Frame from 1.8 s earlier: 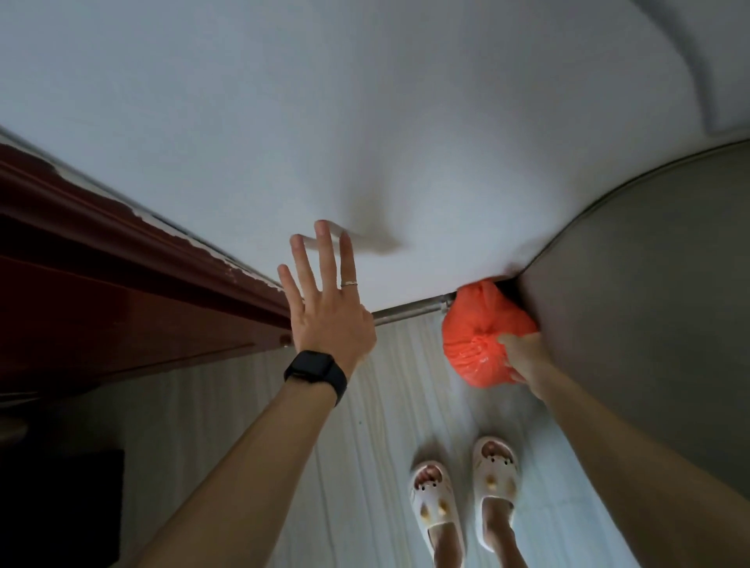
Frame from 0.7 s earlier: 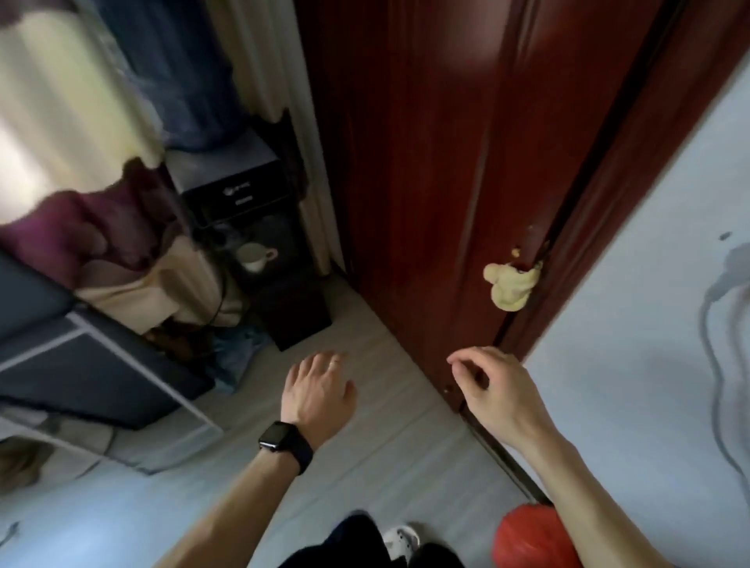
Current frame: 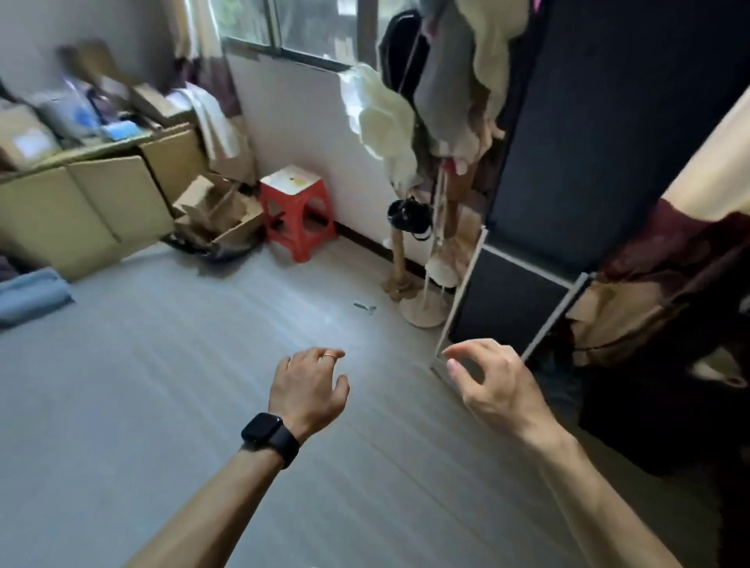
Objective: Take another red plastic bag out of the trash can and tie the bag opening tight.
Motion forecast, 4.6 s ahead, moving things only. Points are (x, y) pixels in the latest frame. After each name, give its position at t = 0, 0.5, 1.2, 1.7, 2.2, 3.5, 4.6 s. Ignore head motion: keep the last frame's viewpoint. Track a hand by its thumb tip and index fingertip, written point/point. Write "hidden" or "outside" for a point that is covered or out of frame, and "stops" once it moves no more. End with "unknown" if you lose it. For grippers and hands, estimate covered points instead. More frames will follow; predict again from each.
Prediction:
left hand: (344, 375)/(342, 352) (59, 316)/(59, 304) outside outside outside outside outside
right hand: (450, 363)/(443, 358) (140, 268)/(136, 267) outside outside outside outside outside

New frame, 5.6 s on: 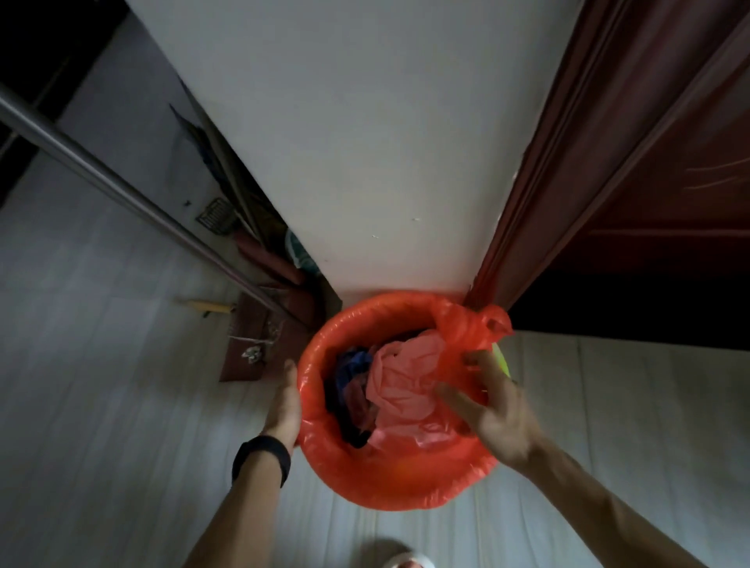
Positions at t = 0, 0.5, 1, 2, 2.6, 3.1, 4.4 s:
red plastic trash bag: (398, 401) (403, 391) (406, 416) (390, 460) (375, 497) outside hidden
left hand: (290, 347)/(308, 372) (387, 292)/(381, 301) (389, 324)/(390, 331) (287, 394)/(321, 413) (290, 412)/(285, 430) (353, 422)/(350, 420) unknown
right hand: (439, 386)/(456, 370) (448, 337)/(477, 326) (449, 308)/(454, 306) (349, 412)/(369, 337) (383, 382)/(384, 338) (324, 545)/(359, 507) unknown

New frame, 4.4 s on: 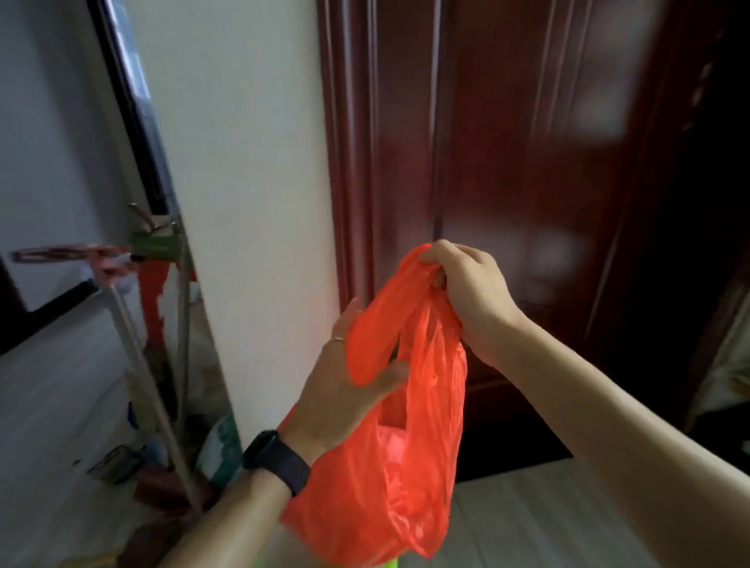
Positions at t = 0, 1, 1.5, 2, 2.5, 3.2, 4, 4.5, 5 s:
red plastic trash bag: (387, 451) outside outside outside outside outside outside outside outside
left hand: (407, 359)/(363, 301) (541, 504)/(522, 488) (502, 512)/(520, 539) (502, 522)/(522, 546) (536, 525)/(541, 549) (565, 559)/(535, 550) (539, 527)/(543, 560) (549, 549)/(553, 532) (549, 559)/(550, 566)
right hand: (421, 256)/(423, 286) (575, 562)/outside outside (608, 555)/(591, 554) outside outside (571, 552)/(558, 557) (565, 523)/(542, 534) (570, 538)/(551, 556)

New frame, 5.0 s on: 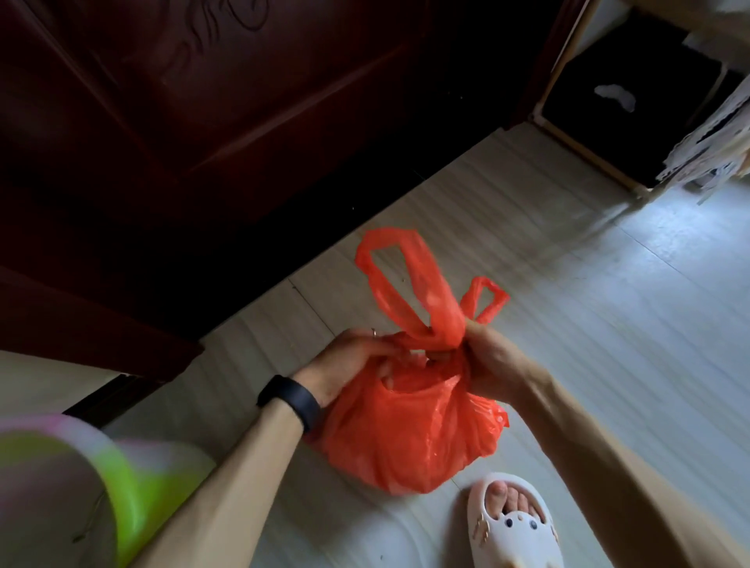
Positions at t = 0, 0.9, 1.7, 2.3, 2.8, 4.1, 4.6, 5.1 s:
red plastic trash bag: (408, 422) (410, 437) (407, 429) (411, 366) (394, 342) (398, 399) (407, 385) (407, 411)
left hand: (403, 345)/(404, 362) (402, 337)/(411, 301) (356, 299)/(376, 307) (294, 343)/(307, 350) (274, 298)/(281, 323) (397, 343)/(390, 349) (431, 331)/(429, 327) (415, 356)/(420, 353)
right hand: (427, 312)/(406, 335) (419, 366)/(402, 343) (435, 330)/(411, 331) (518, 362)/(527, 369) (538, 302)/(506, 312) (413, 302)/(388, 325) (436, 305)/(419, 318) (425, 368)/(421, 353)

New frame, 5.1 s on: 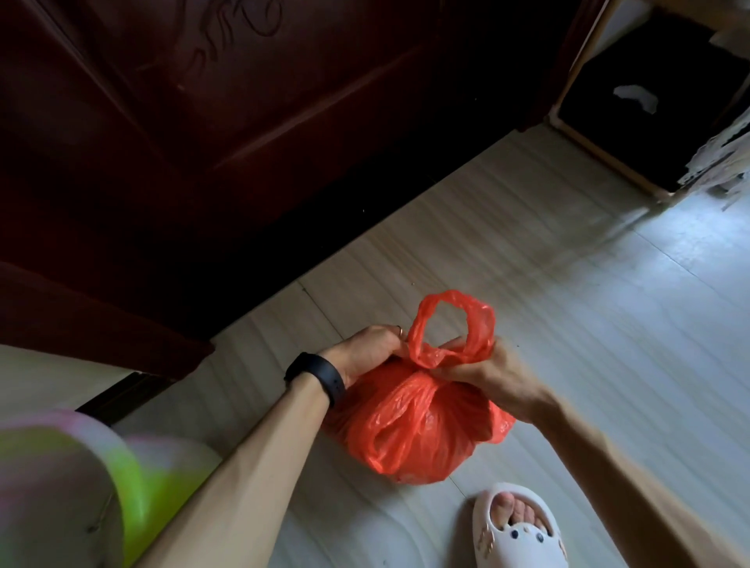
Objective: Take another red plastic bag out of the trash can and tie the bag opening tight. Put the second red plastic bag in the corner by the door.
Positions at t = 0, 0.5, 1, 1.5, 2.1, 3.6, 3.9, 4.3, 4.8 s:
red plastic trash bag: (412, 418) (416, 419) (395, 405) (403, 393) (406, 386) (440, 352) hidden hidden hidden
left hand: (422, 362)/(427, 360) (427, 350)/(429, 366) (365, 341)/(376, 337) (369, 355)/(365, 357) (385, 350)/(384, 353) (400, 408)/(392, 358) unknown
right hand: (431, 375)/(428, 360) (431, 358)/(435, 350) (448, 334)/(446, 352) (467, 314)/(450, 328) (464, 307)/(440, 336) (459, 266)/(463, 295) unknown

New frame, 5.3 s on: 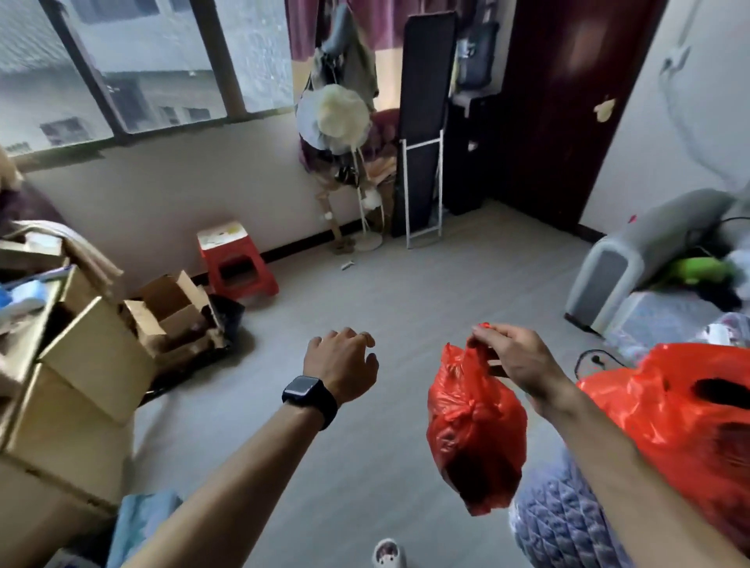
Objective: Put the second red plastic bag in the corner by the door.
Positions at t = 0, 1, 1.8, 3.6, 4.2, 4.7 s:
red plastic trash bag: (476, 430) (521, 233) (565, 194) hidden (588, 227) (588, 227)
left hand: (374, 352)/(373, 341) (486, 165)/(485, 167) (550, 138)/(550, 141) (597, 168)/(609, 158) (595, 142)/(591, 147) (548, 121)/(542, 123)
right hand: (472, 326)/(465, 344) (538, 160)/(532, 164) (586, 141)/(582, 139) unknown

